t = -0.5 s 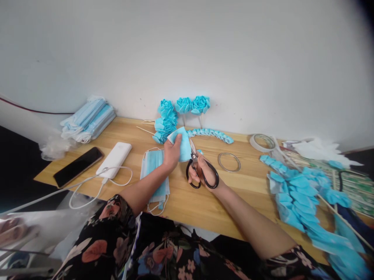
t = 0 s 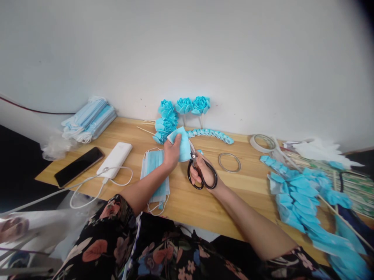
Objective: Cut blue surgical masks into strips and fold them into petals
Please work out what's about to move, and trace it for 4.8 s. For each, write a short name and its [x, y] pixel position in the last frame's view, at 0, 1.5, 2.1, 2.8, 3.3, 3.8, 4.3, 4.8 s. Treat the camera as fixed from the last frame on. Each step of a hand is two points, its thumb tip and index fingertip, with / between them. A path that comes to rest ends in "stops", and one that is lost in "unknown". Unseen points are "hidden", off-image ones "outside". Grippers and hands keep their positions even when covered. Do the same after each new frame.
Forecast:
left hand: [179, 134]/[181, 136] [183, 135]/[185, 136] [184, 135]/[185, 140] [184, 135]/[185, 140] [184, 134]/[184, 137] [183, 133]/[183, 137] [187, 137]/[187, 142] [188, 137]/[189, 140]

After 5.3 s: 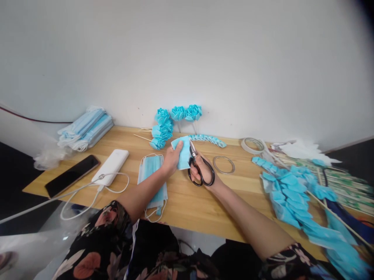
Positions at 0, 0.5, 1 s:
right hand: [197, 155]/[187, 149] [202, 153]/[188, 156] [205, 151]/[190, 154]

